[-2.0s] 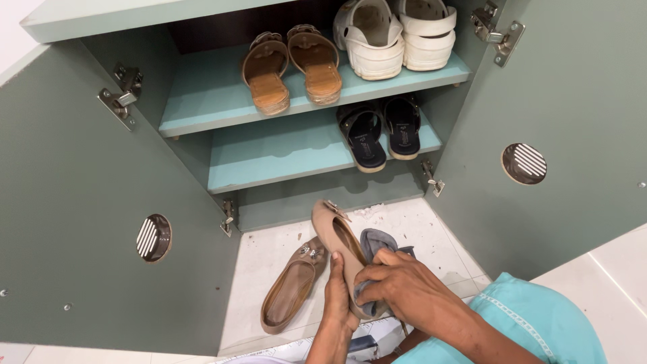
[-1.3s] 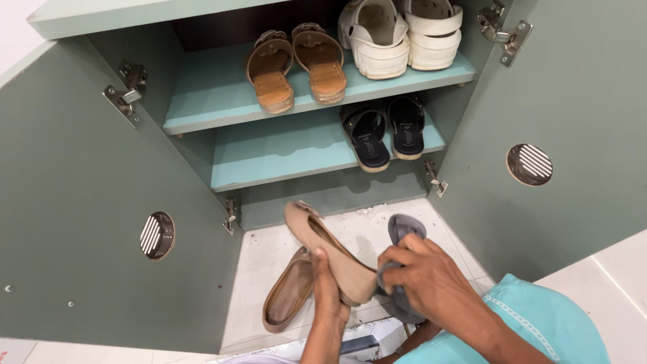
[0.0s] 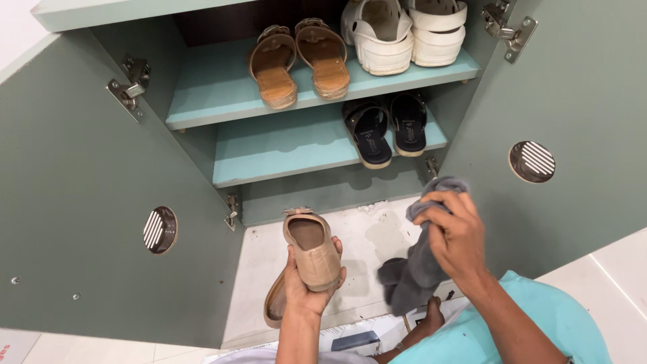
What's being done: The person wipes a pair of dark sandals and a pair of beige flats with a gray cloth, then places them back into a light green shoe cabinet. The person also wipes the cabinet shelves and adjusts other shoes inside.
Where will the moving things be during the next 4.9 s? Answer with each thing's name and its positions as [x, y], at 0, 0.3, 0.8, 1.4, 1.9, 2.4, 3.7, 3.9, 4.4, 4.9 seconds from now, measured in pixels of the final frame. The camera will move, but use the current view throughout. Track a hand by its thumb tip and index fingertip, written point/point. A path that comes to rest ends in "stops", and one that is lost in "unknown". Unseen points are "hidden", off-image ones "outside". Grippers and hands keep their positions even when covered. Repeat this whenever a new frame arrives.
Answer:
beige flat shoe with bow: [312, 250] [316, 248] [345, 246] [342, 243] [349, 244] [351, 238] [353, 246] [350, 242] [357, 246] [356, 246]
gray cloth: [421, 253] [419, 239] [370, 265] [368, 259] [374, 252] [402, 269] [397, 263] [382, 265] [401, 263] [395, 261]
left hand: [289, 246]/[322, 235] [291, 241]/[326, 233] [327, 244]/[354, 241] [323, 244]/[348, 241] [329, 239]/[353, 239] [329, 238]/[365, 241] [331, 244]/[363, 244] [328, 243]/[356, 240] [335, 244]/[368, 242] [333, 244]/[365, 244]
right hand: [436, 222]/[419, 221] [431, 216]/[408, 210] [373, 276]/[369, 253] [360, 311]/[366, 295] [374, 255]/[380, 251] [395, 227]/[403, 217] [397, 250]/[385, 222] [390, 273]/[377, 248] [403, 235]/[395, 208] [398, 250]/[386, 224]

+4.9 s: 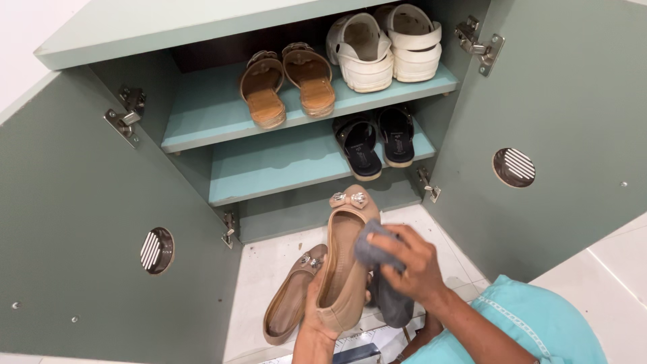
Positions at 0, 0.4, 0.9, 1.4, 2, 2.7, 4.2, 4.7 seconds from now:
beige flat shoe with bow: [347, 258] [356, 260] [361, 262] [364, 263] [370, 271] [376, 281] [366, 272] [353, 263]
gray cloth: [384, 271] [402, 251] [416, 253] [419, 253] [426, 240] [434, 242] [419, 250] [416, 257]
left hand: [325, 257]/[356, 255] [333, 258]/[369, 261] [336, 261]/[369, 265] [339, 261]/[372, 268] [344, 267]/[365, 274] [355, 275]/[373, 283] [346, 269]/[364, 271] [332, 262]/[356, 267]
right hand: [388, 260]/[373, 234] [404, 236]/[393, 209] [418, 219]/[413, 192] [426, 212]/[423, 188] [432, 212]/[429, 184] [438, 211]/[425, 184] [430, 225]/[408, 202] [421, 234]/[397, 213]

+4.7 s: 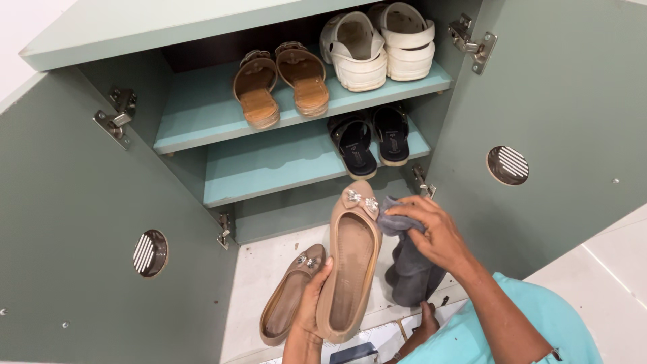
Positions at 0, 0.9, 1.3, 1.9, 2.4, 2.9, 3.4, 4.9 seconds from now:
beige flat shoe with bow: [350, 261] [362, 270] [352, 254] [365, 262] [382, 281] [353, 249] [320, 252] [340, 256]
gray cloth: [411, 255] [384, 247] [366, 282] [368, 264] [370, 245] [353, 286] [351, 304] [384, 265]
left hand: [328, 261]/[353, 265] [351, 263]/[366, 266] [329, 259]/[354, 266] [347, 268]/[359, 257] [367, 270]/[373, 261] [339, 262]/[351, 253] [305, 260]/[315, 249] [318, 258]/[345, 255]
right hand: [417, 231]/[393, 211] [405, 246]/[377, 227] [383, 286]/[352, 278] [381, 275]/[355, 263] [384, 253]/[362, 241] [372, 298]/[344, 284] [373, 321]/[342, 314] [394, 246]/[383, 225]

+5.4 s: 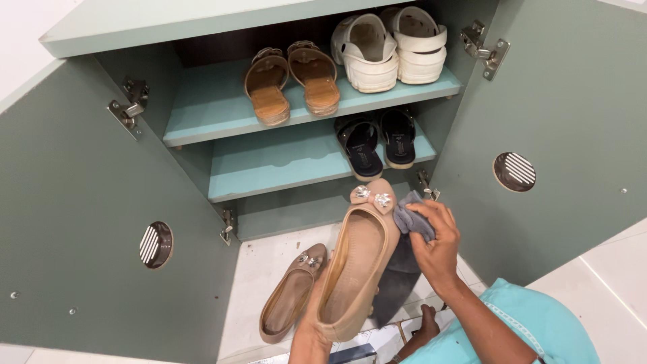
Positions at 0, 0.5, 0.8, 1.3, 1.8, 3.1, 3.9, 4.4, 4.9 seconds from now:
beige flat shoe with bow: [359, 260] [350, 259] [355, 260] [368, 271] [374, 283] [347, 256] [338, 255] [315, 257] [305, 256]
gray cloth: [402, 258] [393, 264] [413, 253] [418, 257] [428, 248] [386, 280] [370, 284] [358, 295] [359, 298]
left hand: [332, 260]/[355, 259] [328, 258]/[354, 262] [320, 262]/[348, 263] [333, 264]/[361, 273] [349, 274]/[361, 288] [326, 254]/[353, 258] [316, 257]/[338, 250] [296, 264]/[321, 253] [290, 269]/[310, 258]
right hand: [416, 231]/[409, 209] [409, 242]/[398, 219] [421, 229]/[415, 210] [430, 221]/[424, 200] [438, 213]/[433, 195] [396, 256]/[382, 235] [379, 284]/[362, 268] [353, 319]/[343, 308] [350, 330]/[339, 319]

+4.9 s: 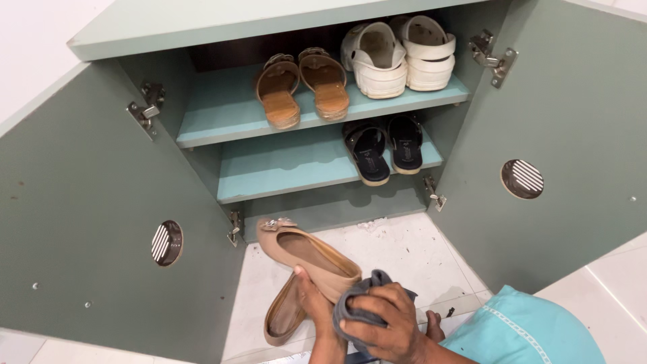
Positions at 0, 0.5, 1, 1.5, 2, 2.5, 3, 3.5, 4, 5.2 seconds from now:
beige flat shoe with bow: [309, 258] [314, 256] [351, 251] [386, 286] [393, 289] [384, 274] [364, 245] [342, 205] [341, 195] [335, 163]
gray cloth: [364, 300] [360, 310] [379, 301] [404, 286] [421, 274] [424, 254] [402, 279] [379, 263] [376, 254] [367, 253]
left hand: [295, 270]/[315, 259] [302, 264]/[313, 254] [348, 261]/[346, 248] [380, 277]/[382, 267] [387, 283]/[385, 267] [371, 270]/[376, 260] [343, 248]/[357, 245] [326, 212]/[344, 208] [314, 211]/[333, 202] [348, 192]/[319, 182]
right hand: [355, 332]/[344, 320] [364, 329]/[351, 313] [385, 297]/[363, 285] [398, 266]/[381, 253] [422, 243]/[405, 224] [437, 225]/[430, 206] [400, 245]/[389, 226] [377, 225]/[376, 206] [372, 217]/[376, 201] [365, 224]/[368, 208]

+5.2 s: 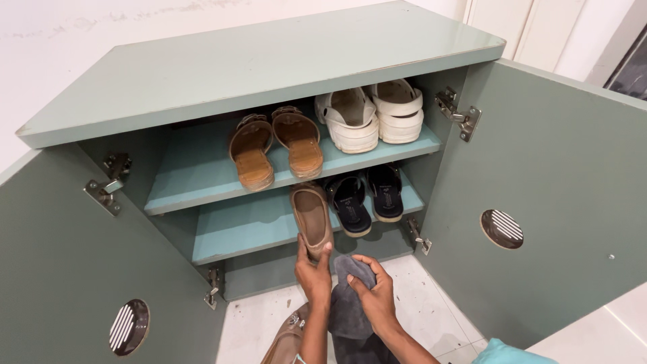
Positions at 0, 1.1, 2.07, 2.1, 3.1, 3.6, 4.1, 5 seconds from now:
beige flat shoe with bow: [287, 341] [287, 341] [283, 336] [283, 333] [331, 309] [336, 302] [332, 308] [327, 310]
gray cloth: [352, 308] [357, 307] [370, 321] [370, 321] [370, 345] [373, 336] [356, 343] [340, 351]
left hand: [329, 243]/[299, 233] [325, 226]/[298, 217] [294, 350]/[290, 343] [293, 347]/[290, 340] [312, 309]/[297, 287] [325, 319]/[320, 321] [304, 320]/[320, 328] [290, 356]/[316, 335]
right hand: [348, 277]/[350, 259] [356, 269]/[361, 251] [366, 278]/[368, 259] [365, 280]/[367, 260] [370, 310]/[355, 286] [373, 305]/[367, 273] [353, 332]/[346, 304] [340, 358]/[327, 336]

